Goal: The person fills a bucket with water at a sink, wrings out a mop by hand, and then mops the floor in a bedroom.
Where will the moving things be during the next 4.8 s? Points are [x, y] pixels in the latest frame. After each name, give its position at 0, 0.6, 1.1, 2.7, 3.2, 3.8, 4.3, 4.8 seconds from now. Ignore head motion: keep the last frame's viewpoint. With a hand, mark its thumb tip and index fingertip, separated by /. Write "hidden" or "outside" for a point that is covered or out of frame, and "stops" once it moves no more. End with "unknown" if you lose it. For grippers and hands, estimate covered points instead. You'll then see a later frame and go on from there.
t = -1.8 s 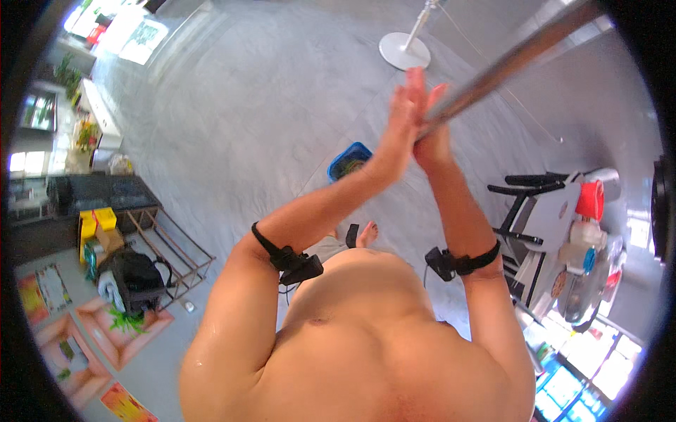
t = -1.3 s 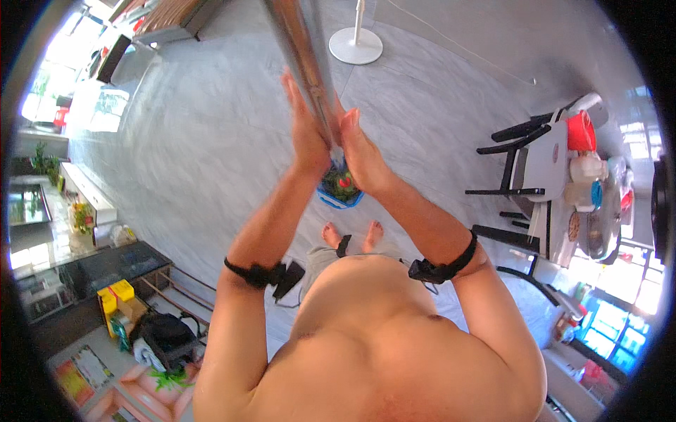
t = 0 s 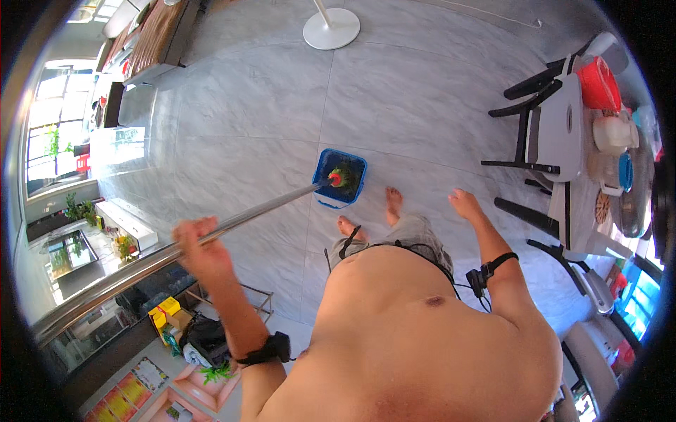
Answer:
green strip mop with metal handle: [254, 213] [252, 229] [277, 239] [339, 231] [335, 209] [365, 203] [352, 214] [329, 203]
left hand: [187, 225]/[191, 232] [152, 298]/[163, 293] [154, 370]/[155, 353] [324, 206]/[348, 198] [323, 217]/[358, 200] [360, 194]/[363, 194] [336, 212]/[353, 205] [321, 221]/[340, 207]
right hand: [448, 198]/[453, 191] [349, 199]/[355, 201] [320, 203]/[324, 205] [350, 224]/[343, 229] [346, 161]/[333, 163] [345, 184]/[351, 180] [347, 155]/[343, 172] [345, 154]/[327, 157]

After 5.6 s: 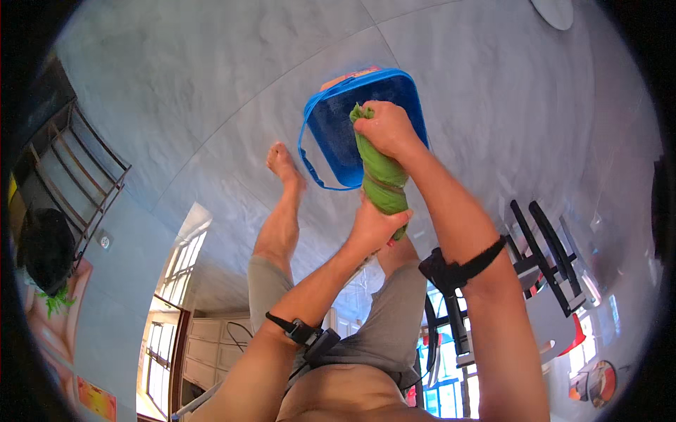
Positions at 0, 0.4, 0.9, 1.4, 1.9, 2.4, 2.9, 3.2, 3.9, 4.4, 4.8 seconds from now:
green strip mop with metal handle: [387, 195] [360, 170] [328, 202] [335, 226] [389, 220] [406, 233] [420, 234] [417, 233] [257, 290] [81, 219] hidden
left hand: [403, 211]/[390, 192] [360, 179]/[338, 145] [305, 175]/[341, 179] [337, 254]/[339, 183] [424, 295]/[436, 276] [455, 291]/[458, 279] [459, 276]/[466, 266] [454, 269]/[467, 255] [268, 323]/[266, 313] [100, 244]/[98, 243] [47, 125]/[42, 125]
right hand: [353, 125]/[358, 121] [364, 176]/[370, 166] [414, 215]/[423, 179] [432, 181]/[421, 168] [386, 171]/[379, 172] [379, 189]/[379, 192] [384, 186]/[389, 187] [380, 184]/[385, 184] [401, 127]/[418, 84] [430, 215]/[436, 200] [472, 2]/[477, 0]

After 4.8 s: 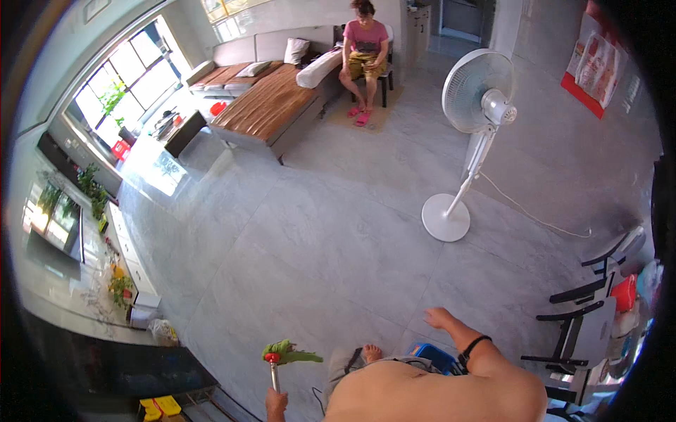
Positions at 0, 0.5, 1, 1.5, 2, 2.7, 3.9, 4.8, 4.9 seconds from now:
green strip mop with metal handle: [275, 382] [250, 275] [309, 135] [373, 97] [405, 97] [438, 77] [466, 24] [470, 27] [471, 27]
left hand: [287, 394]/[278, 394] [263, 275]/[263, 273] [333, 152]/[332, 154] [382, 117]/[380, 116] [403, 87]/[403, 89] [434, 70]/[434, 72] [409, 31]/[410, 32] [431, 29]/[431, 31] [431, 31]/[430, 33]
right hand: [422, 320]/[423, 313] [431, 311]/[435, 314] [412, 231]/[413, 234] [371, 223]/[371, 229] [421, 136]/[422, 142] [445, 83]/[448, 88] [458, 24]/[458, 24] [466, 27]/[466, 28] [465, 28]/[465, 28]

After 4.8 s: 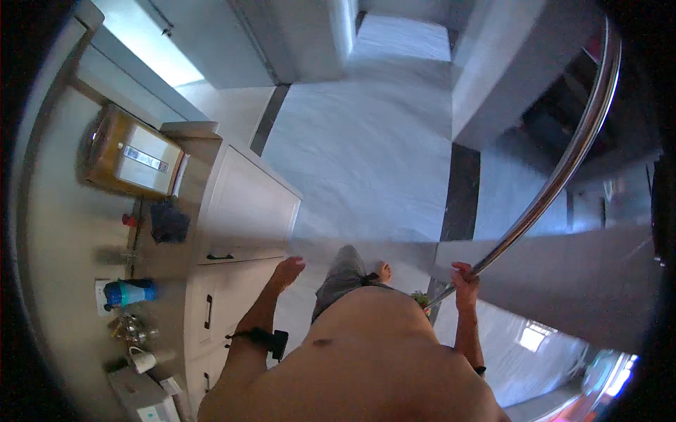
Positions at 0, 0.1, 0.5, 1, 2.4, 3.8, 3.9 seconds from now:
green strip mop with metal handle: [481, 266] [485, 234] [469, 154] [375, 47] [165, 70] [110, 75] [108, 76]
left hand: [299, 263]/[300, 264] [300, 271]/[299, 274] [312, 166]/[311, 167] [285, 132]/[284, 137] [196, 113]/[197, 119] [94, 70]/[95, 70] [93, 71]/[94, 72]
right hand: [456, 273]/[456, 266] [456, 245]/[455, 241] [445, 161]/[444, 159] [365, 70]/[365, 70] [171, 66]/[172, 68] [122, 82]/[123, 83] [120, 83]/[121, 84]

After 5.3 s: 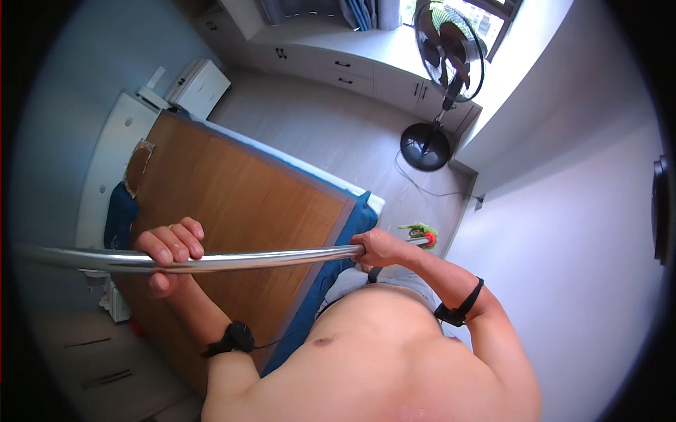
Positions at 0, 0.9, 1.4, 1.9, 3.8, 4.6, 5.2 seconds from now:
green strip mop with metal handle: [333, 252] [318, 82] [279, 113] [204, 40] [185, 29] [190, 32] [234, 48]
right hand: [357, 259]/[355, 254] [352, 136]/[348, 136] [297, 93]/[296, 97] [221, 62]/[214, 63] [202, 48]/[202, 47] [206, 52]/[205, 50] [259, 69]/[259, 68]

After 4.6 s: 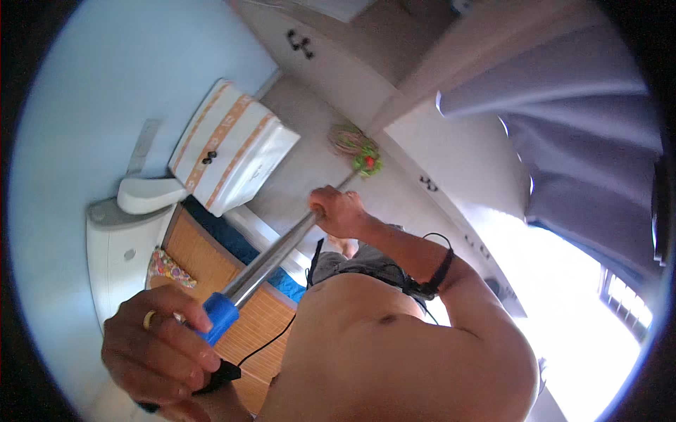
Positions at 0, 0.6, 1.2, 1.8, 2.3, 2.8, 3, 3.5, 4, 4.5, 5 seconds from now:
green strip mop with metal handle: [303, 227] [411, 277] [446, 299] [488, 316] [475, 332] [468, 337] [466, 330] [462, 338] [438, 333] [295, 348] [275, 352]
left hand: [224, 404]/[192, 382] [376, 320]/[376, 313] outside [470, 358]/[478, 356] [478, 390]/[486, 383] [466, 360]/[472, 357] [480, 410]/[485, 408] outside [435, 365]/[439, 361] outside outside
right hand: [323, 214]/[320, 207] [413, 267]/[414, 263] [391, 291]/[390, 284] [468, 297]/[472, 293] [450, 316]/[453, 312] [448, 321]/[449, 318] [435, 311]/[439, 305] [425, 314]/[426, 309] [429, 319]/[430, 318] [291, 306]/[289, 305] [287, 323]/[282, 319]

